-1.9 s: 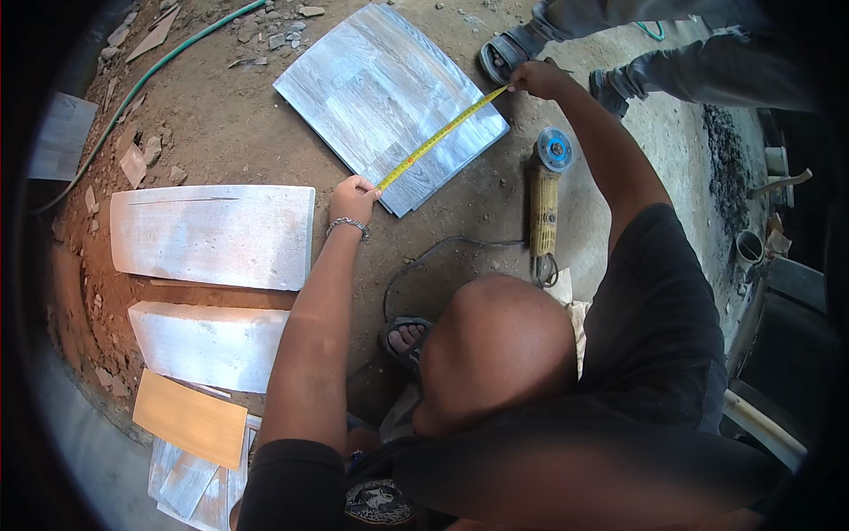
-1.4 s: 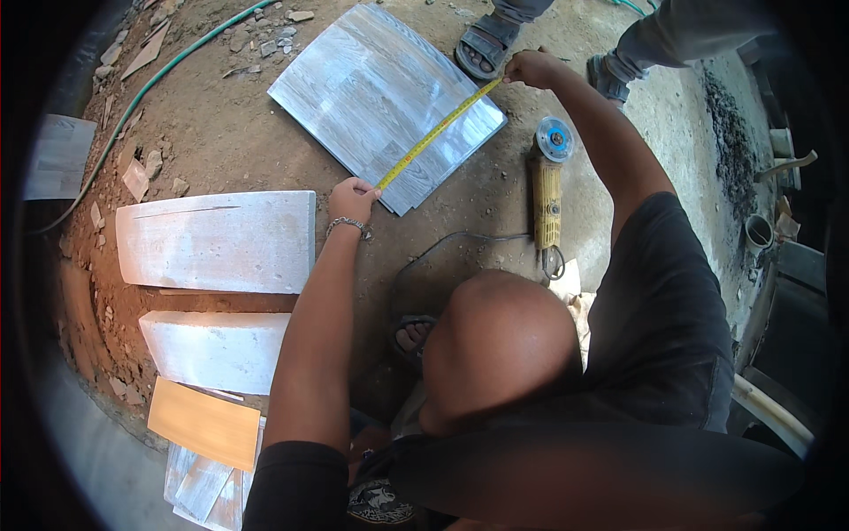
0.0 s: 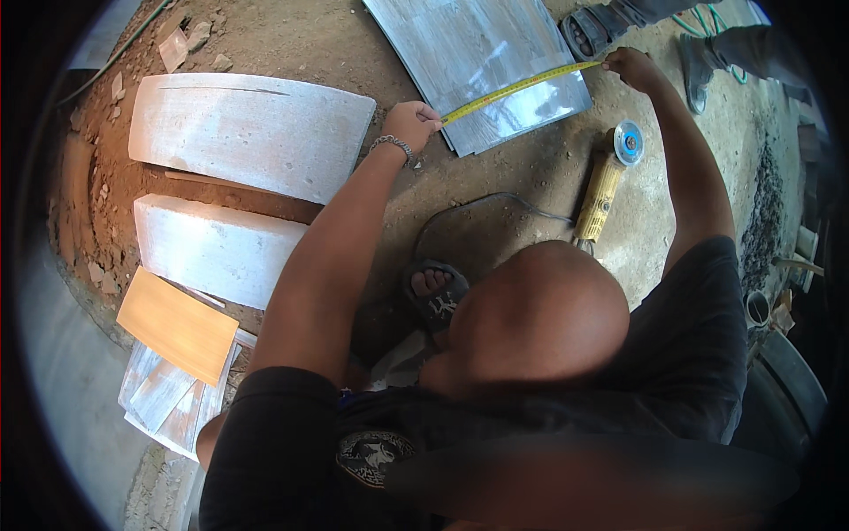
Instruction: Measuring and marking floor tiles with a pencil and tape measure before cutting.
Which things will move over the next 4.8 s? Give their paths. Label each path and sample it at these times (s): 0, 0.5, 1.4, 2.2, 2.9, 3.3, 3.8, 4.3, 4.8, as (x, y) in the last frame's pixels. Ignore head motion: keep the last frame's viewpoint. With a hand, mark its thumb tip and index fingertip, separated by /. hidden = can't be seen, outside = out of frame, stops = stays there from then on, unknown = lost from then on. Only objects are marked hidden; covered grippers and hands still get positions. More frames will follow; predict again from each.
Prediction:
yellow tape measure: (594, 64) (600, 64) (581, 61) (592, 211) (459, 392) (435, 356) (392, 259) (383, 241) (331, 311)
short pencil: (424, 117) (429, 112) hidden (288, 406) (205, 419) hidden hidden hidden hidden
left hand: (438, 126)/(435, 121) (448, 124)/(441, 117) (429, 117)/(425, 111) (323, 413)/(334, 381) (203, 412)/(176, 386) (181, 429)/(179, 426) (130, 397)/(125, 380) (170, 374)/(161, 369) (216, 377)/(205, 363)
right hand: (603, 66)/(604, 65) (610, 66)/(614, 65) (593, 65)/(597, 65) (565, 188)/(560, 189) (362, 399)/(386, 370) (351, 374)/(364, 343) (313, 275)/(321, 249) (299, 235)/(336, 231) (270, 331)/(287, 301)

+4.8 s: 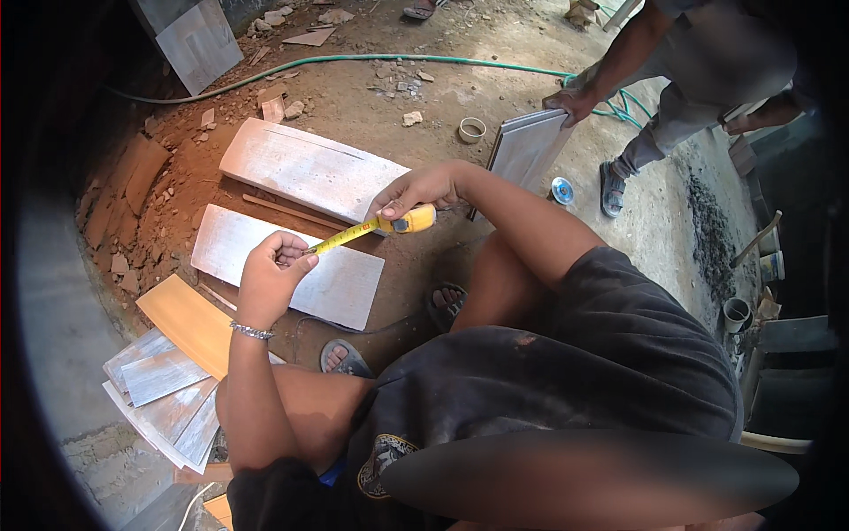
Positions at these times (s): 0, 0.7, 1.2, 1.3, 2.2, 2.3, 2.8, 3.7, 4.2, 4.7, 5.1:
yellow tape measure: (414, 219) (423, 228) (397, 197) (394, 195) (436, 187) (453, 181) (403, 208) (443, 250) (428, 255) (434, 276) (436, 282)
grey wood-grain tile with brown back: hidden hidden outside outside outside outside outside outside outside outside (215, 270)
left hand: (313, 258)/(304, 252) (338, 266)/(330, 263) (311, 249)/(296, 243) (264, 313)/(251, 309) outside outside (196, 306)/(185, 310) outside outside unknown
right hand: (380, 218)/(378, 229) (397, 242)/(385, 240) (358, 201)/(361, 204) (363, 203)/(369, 206) (409, 202)/(426, 198) (430, 196)/(440, 189) (373, 224)/(395, 215) (404, 273)/(418, 242) (399, 286)/(404, 254) (403, 305)/(406, 270) (405, 309)/(412, 272)

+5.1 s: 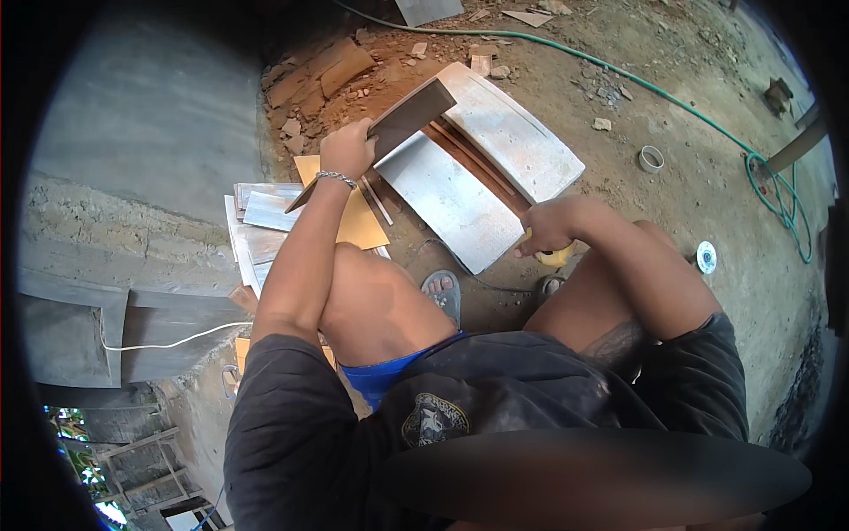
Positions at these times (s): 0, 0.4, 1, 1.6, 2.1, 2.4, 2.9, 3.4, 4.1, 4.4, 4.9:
yellow tape measure: (556, 255) (553, 239) (492, 241) (466, 205) (469, 208) (489, 223) (501, 200) (512, 196) (546, 215) (535, 209) (546, 207)
grey wood-grain tile with brown back: (385, 133) (413, 140) (431, 173) (414, 161) (424, 162) (406, 104) (395, 112) (407, 93) (407, 105) (401, 91) (453, 98)
left hand: (374, 138)/(366, 130) (436, 145)/(436, 143) (355, 192)/(314, 146) (437, 253)/(420, 245) (426, 201)/(425, 195) (366, 111)/(358, 106) (350, 97)/(331, 89) (372, 94)/(357, 76) (370, 92)/(362, 80) (375, 85)/(367, 73) (459, 116)/(459, 114)
right hand: (518, 259)/(540, 238) (516, 244)/(539, 229) (460, 226)/(471, 219) (432, 189)/(447, 183) (442, 186)/(443, 203) (458, 221)/(464, 218) (511, 205)/(517, 206) (525, 172)/(533, 177) (533, 213)/(537, 215) (519, 206)/(530, 210) (525, 207)/(536, 208)

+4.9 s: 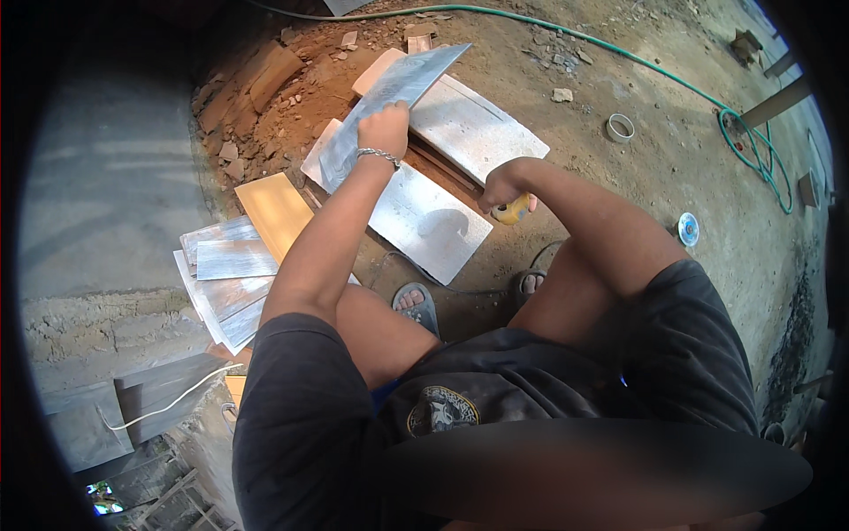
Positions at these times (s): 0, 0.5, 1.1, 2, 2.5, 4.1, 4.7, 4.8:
yellow tape measure: (511, 208) (521, 215) (521, 155) hidden hidden (562, 299) stops
grey wood-grain tile with brown back: (387, 101) (407, 141) (411, 145) (390, 148) stops
cream cloth rag: hidden hidden hidden (639, 361) (628, 129) (372, 216) (413, 161) (404, 155)
short pencil: hidden hidden (445, 188) (405, 243) hidden hidden hidden hidden
left hand: (397, 120)/(397, 117) (448, 175)/(458, 151) (449, 197)/(441, 187) (419, 254)/(419, 225) (476, 219)/(457, 138) (392, 148)/(393, 146) (394, 320)/(388, 300) (381, 315)/(373, 300)
right hand: (487, 213)/(500, 210) (494, 218)/(513, 212) (487, 147)/(509, 152) (632, 368)/(647, 359) (631, 127)/(627, 72) (407, 183)/(409, 139) (433, 179)/(433, 144) (418, 175)/(420, 141)

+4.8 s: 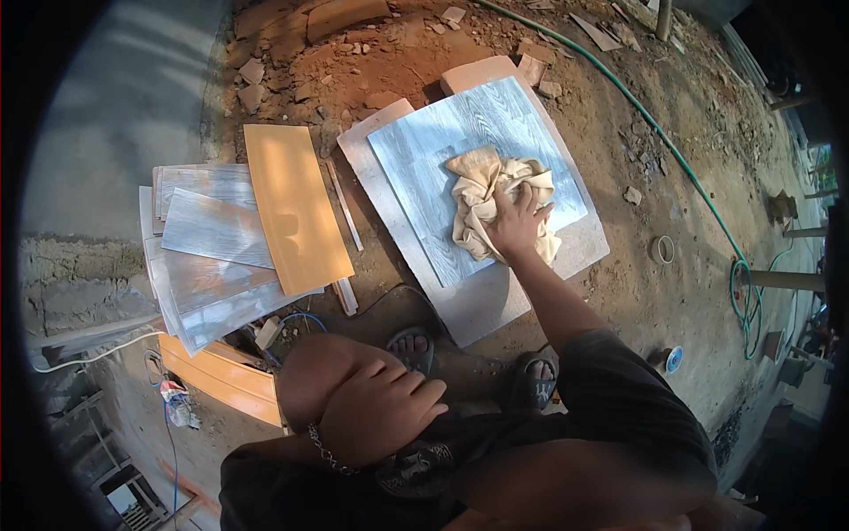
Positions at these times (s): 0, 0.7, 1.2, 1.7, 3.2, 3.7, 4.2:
cream cloth rag: (496, 203) (415, 115) (454, 165) (450, 136) (453, 255) (516, 195) (544, 175)
left hand: (438, 411)/(431, 390) (399, 371)/(388, 343) (406, 382)/(391, 355) (411, 390)/(392, 361) (432, 407)/(429, 378) (420, 390)/(411, 361) (365, 371)/(352, 352)
right hand: (477, 214)/(497, 178) (383, 130)/(396, 118) (450, 174)/(457, 152) (421, 141)/(440, 127) (441, 290)/(452, 268) (500, 204)/(520, 193) (526, 169)/(549, 162)

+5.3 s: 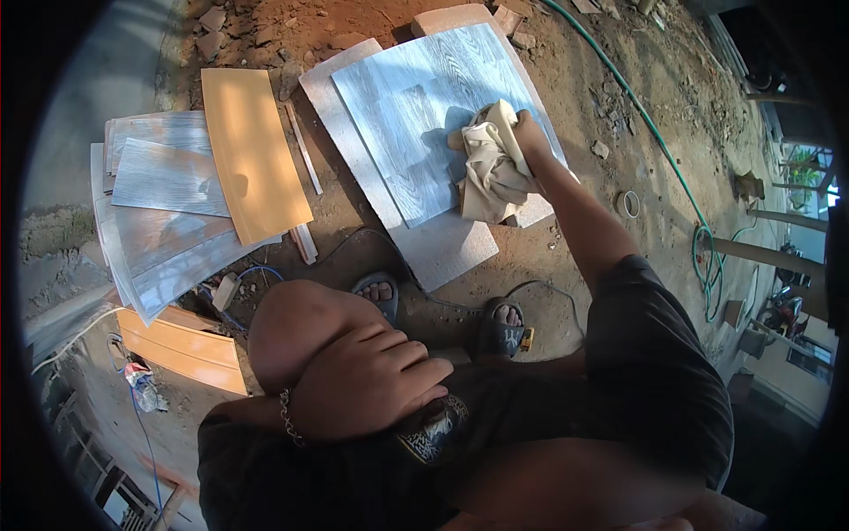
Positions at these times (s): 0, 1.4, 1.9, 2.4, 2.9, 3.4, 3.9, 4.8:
yellow tape measure: (527, 340) (527, 340) (527, 340) (527, 340) hidden hidden hidden (492, 239)
cream cloth rag: (492, 166) (471, 143) (436, 83) (542, 260) (602, 360) (562, 399) hidden hidden
left hand: (440, 397)/(434, 374) (357, 297)/(345, 285) (372, 354)/(367, 322) (410, 357)/(405, 339) (394, 315)/(382, 296) (389, 325)/(372, 307) (365, 340)/(357, 310) (481, 234)/(485, 243)
right hand: (497, 143)/(503, 137) (455, 137)/(460, 128) (430, 59)/(433, 47) (555, 249)/(554, 223) (623, 355)/(620, 346) (583, 394)/(592, 390) (565, 280)/(571, 267) (497, 263)/(497, 235)

